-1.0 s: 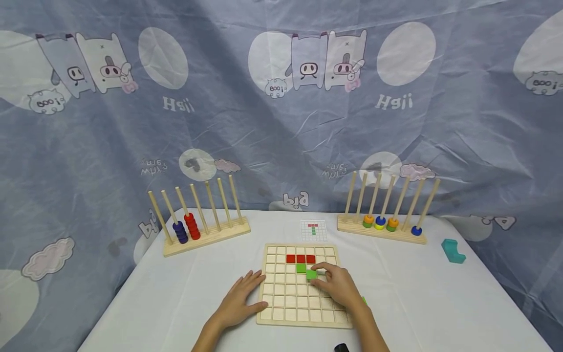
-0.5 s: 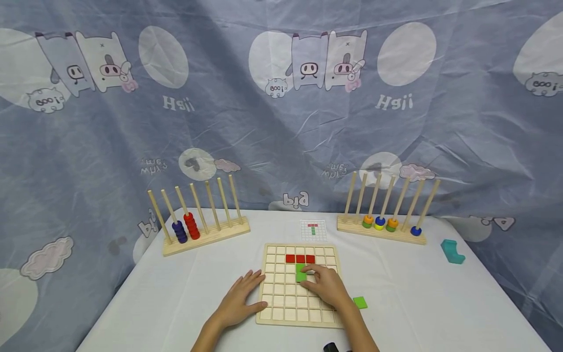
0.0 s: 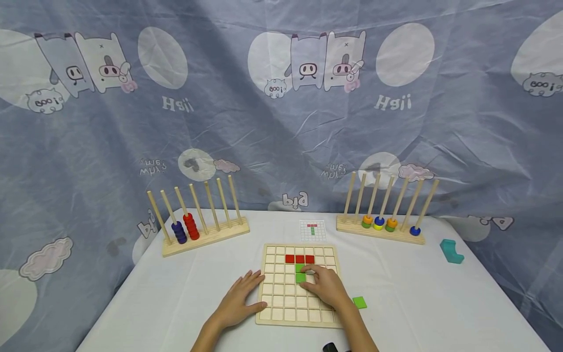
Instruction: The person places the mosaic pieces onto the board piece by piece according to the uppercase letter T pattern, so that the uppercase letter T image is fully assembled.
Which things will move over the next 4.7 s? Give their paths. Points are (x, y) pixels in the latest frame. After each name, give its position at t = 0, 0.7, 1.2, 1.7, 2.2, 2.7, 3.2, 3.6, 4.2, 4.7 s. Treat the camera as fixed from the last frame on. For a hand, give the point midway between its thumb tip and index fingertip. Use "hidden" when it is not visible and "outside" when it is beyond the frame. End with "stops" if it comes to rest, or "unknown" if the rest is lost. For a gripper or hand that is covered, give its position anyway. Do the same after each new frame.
green square mosaic tile: (360, 303) (360, 303) (360, 303) (360, 303) (360, 303) (360, 303) (359, 304) (359, 304) (359, 298) (345, 291)
right hand: (306, 279) (307, 282) (332, 292) (362, 304) (367, 305) (367, 304) (367, 304) (367, 305) (367, 299) (353, 293)

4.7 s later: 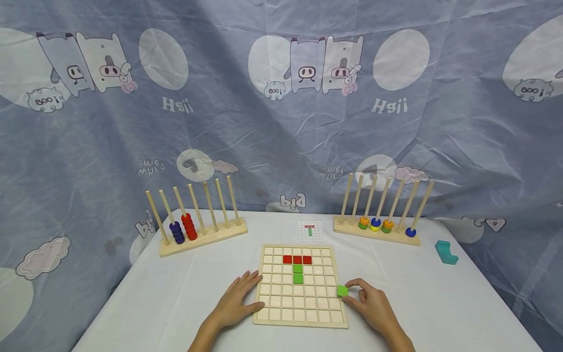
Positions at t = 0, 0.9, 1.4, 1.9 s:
green square mosaic tile: (342, 290) (302, 288) stops
right hand: (350, 293) (309, 290) stops

